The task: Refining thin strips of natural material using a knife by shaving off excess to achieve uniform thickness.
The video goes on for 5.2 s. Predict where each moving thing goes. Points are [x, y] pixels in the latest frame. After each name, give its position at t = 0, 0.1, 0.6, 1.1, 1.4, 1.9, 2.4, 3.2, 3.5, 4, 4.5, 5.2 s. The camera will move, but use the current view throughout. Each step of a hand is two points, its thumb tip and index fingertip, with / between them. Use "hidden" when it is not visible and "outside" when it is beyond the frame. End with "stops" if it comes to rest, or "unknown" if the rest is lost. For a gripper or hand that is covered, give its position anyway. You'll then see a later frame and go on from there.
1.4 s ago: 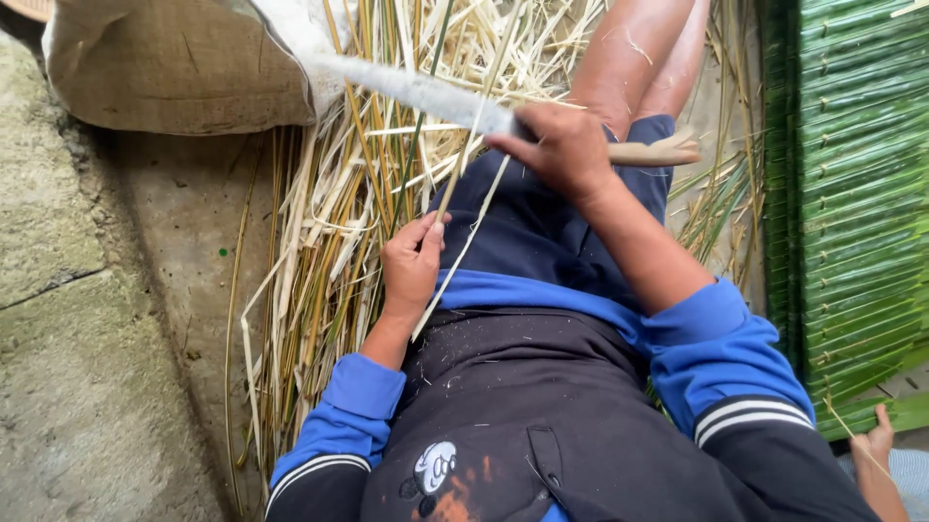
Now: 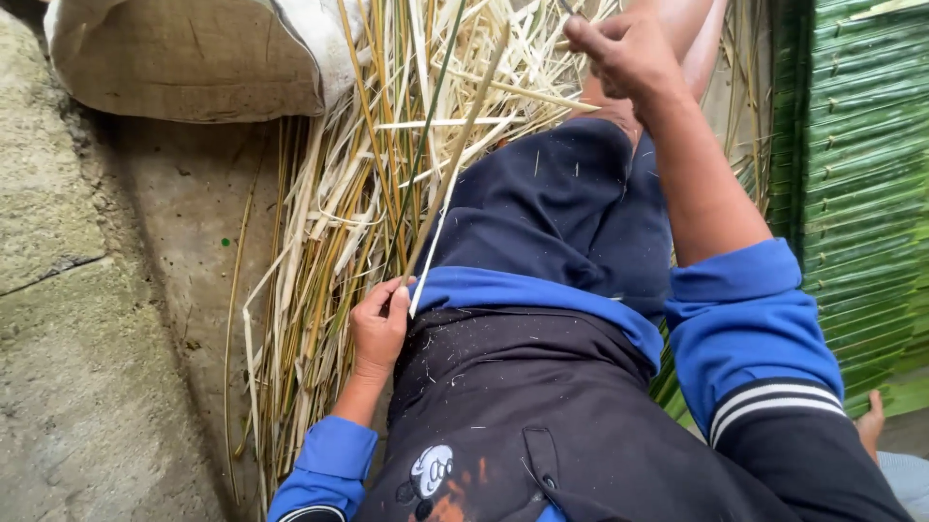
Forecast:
large knife with wooden handle: [575, 12] [558, 32] [518, 67] [532, 54] [517, 59] [543, 110] [486, 180] [590, 89] [493, 191] [497, 159] [499, 179] [476, 204]
thin green and tan bamboo strip: [459, 152] [461, 155] [511, 118] [502, 134] [489, 109] [490, 155] [501, 186] [474, 237] [489, 224] [492, 223] [480, 189] [484, 205]
left hand: [401, 294]/[408, 279] [403, 295]/[410, 280] [451, 303]/[465, 256] unknown
right hand: [570, 23]/[569, 53] [551, 37]/[540, 62] [511, 90]/[503, 109] [533, 89]/[513, 98] [514, 69]/[495, 94] [542, 148]/[564, 113] [506, 209]/[497, 165] [586, 133]/[583, 113] [526, 220]/[514, 168] [535, 191]/[526, 146] [512, 209]/[506, 157] [502, 236]/[491, 185]

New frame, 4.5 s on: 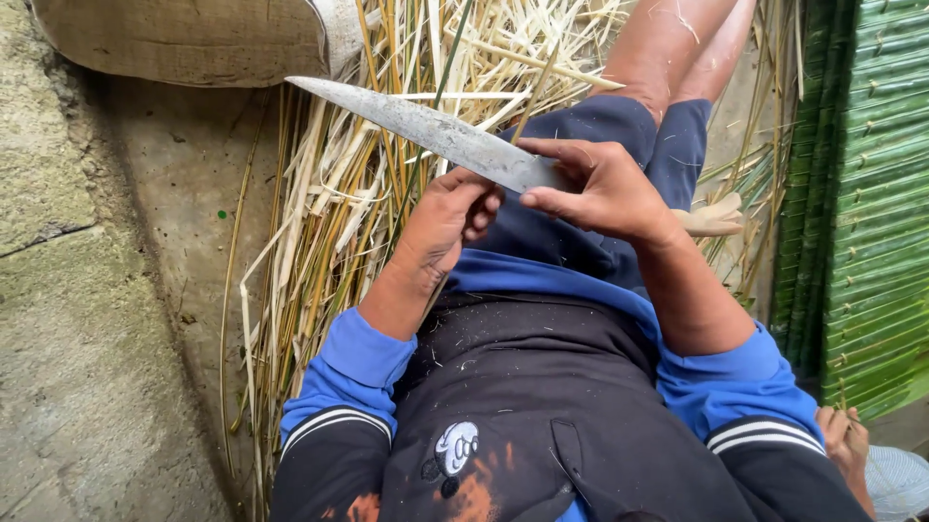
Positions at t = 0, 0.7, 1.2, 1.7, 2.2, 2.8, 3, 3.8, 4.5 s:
large knife with wooden handle: [515, 168] [491, 193] [632, 66] [493, 198] [672, 34] [482, 187] [480, 185] [485, 179] [495, 148]
thin green and tan bamboo strip: [493, 177] [497, 195] [483, 222] [486, 201] [470, 223] [485, 193] [489, 187] [485, 180] [494, 155]
left hand: [489, 176]/[491, 182] [499, 198]/[504, 212] [491, 217]/[503, 210] [489, 198]/[495, 209] [474, 215]/[484, 200] [482, 197]/[488, 219] [482, 198]/[490, 221] [481, 194]/[489, 223] [473, 200]/[490, 205]
right hand: [527, 200]/[524, 145] [516, 229]/[507, 174] [620, 114]/[617, 72] [513, 222]/[499, 164] [636, 66]/[670, 86] [499, 221]/[500, 163] [497, 220]/[498, 169] [494, 210]/[498, 167] [494, 182]/[512, 141]

